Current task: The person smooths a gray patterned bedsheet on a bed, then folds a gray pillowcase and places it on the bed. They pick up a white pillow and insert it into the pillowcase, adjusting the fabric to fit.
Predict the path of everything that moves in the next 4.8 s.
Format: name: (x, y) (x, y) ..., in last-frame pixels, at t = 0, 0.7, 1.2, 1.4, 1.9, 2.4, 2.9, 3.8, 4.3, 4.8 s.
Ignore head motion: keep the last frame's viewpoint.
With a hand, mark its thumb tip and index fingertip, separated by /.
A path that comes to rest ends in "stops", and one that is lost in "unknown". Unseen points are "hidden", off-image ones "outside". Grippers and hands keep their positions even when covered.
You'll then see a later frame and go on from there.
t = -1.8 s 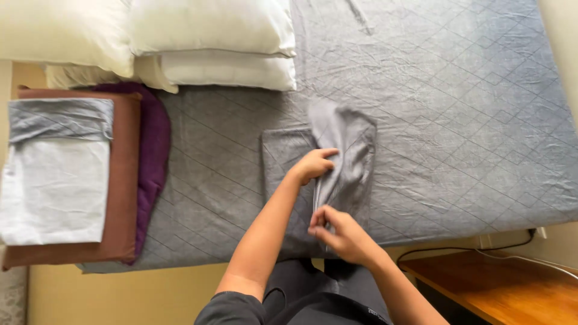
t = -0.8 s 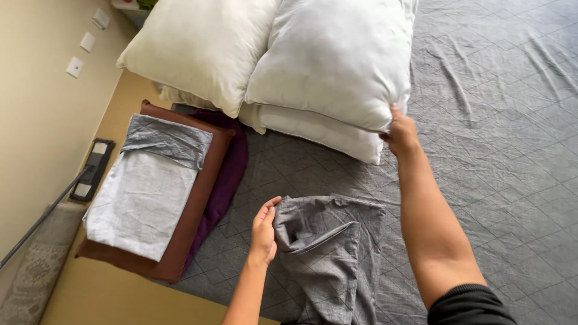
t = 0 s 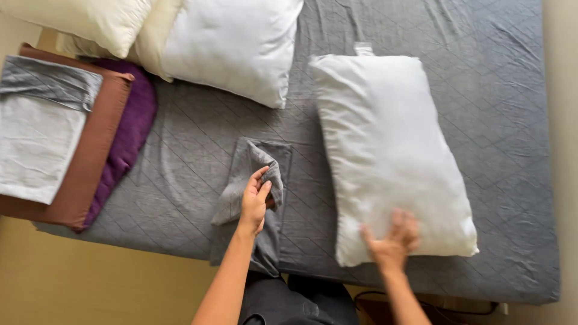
gray patterned pillowcase: (253, 203) (257, 219) (276, 220) (271, 218) (262, 210) (277, 190) (298, 176) (306, 153) (224, 174) (287, 154)
white pillow: (393, 158) (406, 212) (422, 177) stops
left hand: (269, 182)/(268, 168) (283, 182)/(278, 170) (324, 196)/(317, 186) (316, 193)/(320, 185) (308, 188)/(302, 177) (295, 164)/(280, 153) (334, 134)/(331, 130) (284, 216)/(275, 208) (256, 213)/(239, 213) (297, 228)/(299, 217)
right hand: (365, 226)/(400, 209) (511, 270)/(512, 263) (332, 226)/(331, 210) (327, 199)/(325, 197) (315, 180)/(308, 186) (331, 136)/(323, 141) (340, 117)/(339, 118) (362, 52)/(364, 62) (343, 53)/(337, 52) (369, 99)/(362, 105)

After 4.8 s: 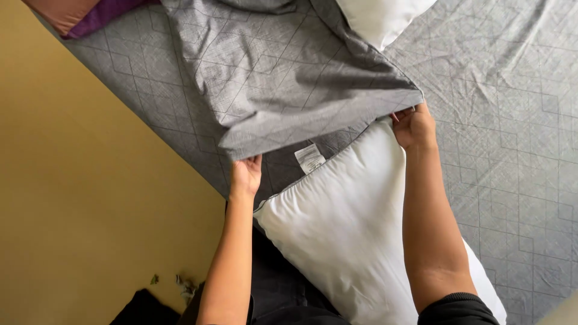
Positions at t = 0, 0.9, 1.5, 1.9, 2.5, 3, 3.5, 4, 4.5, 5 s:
gray patterned pillowcase: (284, 72) (270, 98) (259, 89) (256, 76) (259, 53) (249, 47) (261, 47) (254, 64) (266, 78) (276, 88)
white pillow: (366, 239) (364, 247) (376, 224) (376, 214) (380, 201) (385, 200) (378, 206) (360, 212) (351, 220) (369, 215)
left hand: (234, 147)/(247, 141) (254, 227)/(242, 209) (257, 208)/(254, 209) (274, 211)/(264, 207) (319, 108)/(315, 103) (364, 83)/(350, 67) (433, 131)/(431, 133) (279, 119)/(280, 106) (234, 172)/(234, 161) (246, 193)/(238, 167)
right hand: (415, 95)/(403, 95) (406, 142)/(404, 127) (273, 199)/(272, 188) (272, 165)/(274, 156) (385, 89)/(399, 85) (350, 107)/(351, 95) (345, 104)/(340, 92) (363, 127)/(366, 129) (371, 131)/(375, 128) (274, 179)/(276, 176)

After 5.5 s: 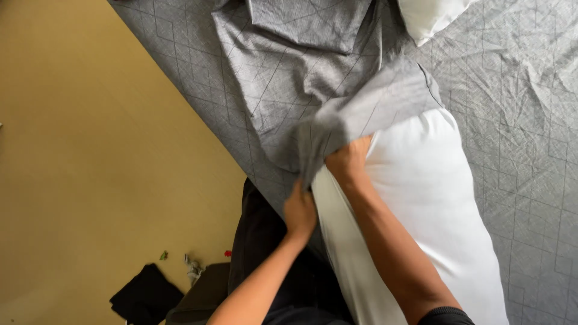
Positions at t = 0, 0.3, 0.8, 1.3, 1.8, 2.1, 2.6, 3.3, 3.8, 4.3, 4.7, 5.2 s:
gray patterned pillowcase: (321, 81) (293, 41) (260, 11) (267, 9) (287, 35) (275, 26) (282, 52) (294, 52) (288, 62) (283, 7) outside outside
white pillow: (411, 208) (375, 159) (361, 135) (356, 150) (356, 173) (349, 145) (346, 171) (336, 159) (332, 172) (359, 126) (338, 103) (282, 73)
left hand: (306, 192)/(303, 175) (270, 144)/(258, 127) (251, 131)/(253, 122) (350, 54)/(342, 19) (415, 103)/(419, 110) (379, 40)/(368, 18) (400, 110)/(397, 112) (247, 120)/(234, 105) (242, 173)/(237, 150) (279, 106)/(272, 74) (264, 117)/(258, 80) (239, 55)/(227, 27)
right hand: (322, 138)/(327, 119) (272, 109)/(283, 98) (266, 95)/(265, 91) (378, 54)/(401, 40) (365, 65)/(371, 69) (342, 63)/(347, 49) (365, 70)/(362, 63) (364, 74)/(370, 53) (360, 109)/(358, 92) (289, 121)/(303, 92) (269, 111)/(269, 103) (319, 32)/(327, 21)

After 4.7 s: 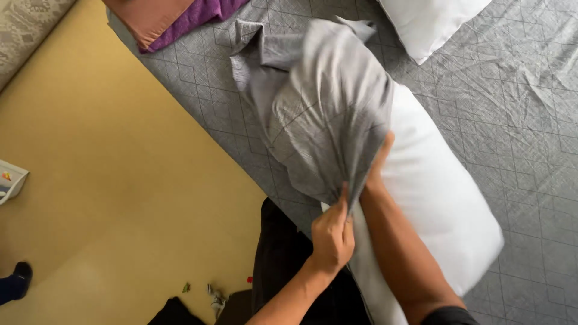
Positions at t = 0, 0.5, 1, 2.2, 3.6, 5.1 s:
gray patterned pillowcase: (316, 99) (288, 94) (322, 97) (333, 79) (294, 60) (313, 49)
white pillow: (397, 176) (364, 172) (369, 188) (356, 153) (348, 126) (333, 122)
left hand: (347, 213)/(345, 183) (319, 154)/(308, 129) (426, 119)/(423, 127) (275, 117)/(264, 100) (281, 140)/(271, 117) (267, 136)/(259, 118)
right hand: (327, 182)/(325, 173) (390, 124)/(393, 110) (394, 127)/(395, 130) (387, 124)/(391, 109) (299, 196)/(290, 179) (439, 151)/(447, 137)

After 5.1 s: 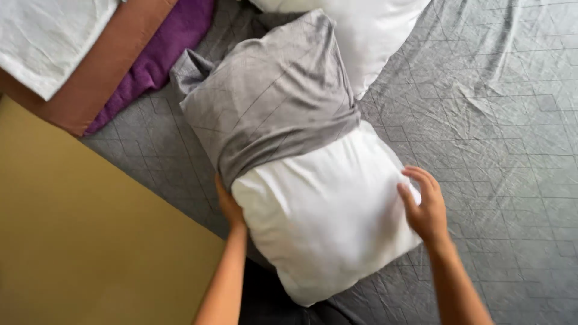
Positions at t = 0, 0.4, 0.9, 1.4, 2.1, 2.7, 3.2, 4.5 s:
gray patterned pillowcase: (271, 99) (245, 94) (234, 122) (192, 140) (262, 116) (259, 90) (257, 88) (235, 59)
white pillow: (303, 162) (295, 153) (303, 166) (260, 186) (284, 178) (280, 160) (274, 160) (277, 138)
left hand: (242, 187)/(231, 172) (230, 173)/(223, 155) (290, 196)/(291, 190) (231, 191)/(217, 180) (358, 171)/(357, 173) (213, 150)/(193, 142) (209, 159)/(190, 149) (201, 139)/(202, 131)
right hand: (399, 188)/(404, 172) (257, 202)/(271, 160) (254, 179)/(255, 174) (270, 246)/(265, 242) (329, 144)/(326, 142) (358, 130)/(356, 137) (337, 130)/(337, 113) (253, 112)/(249, 119)

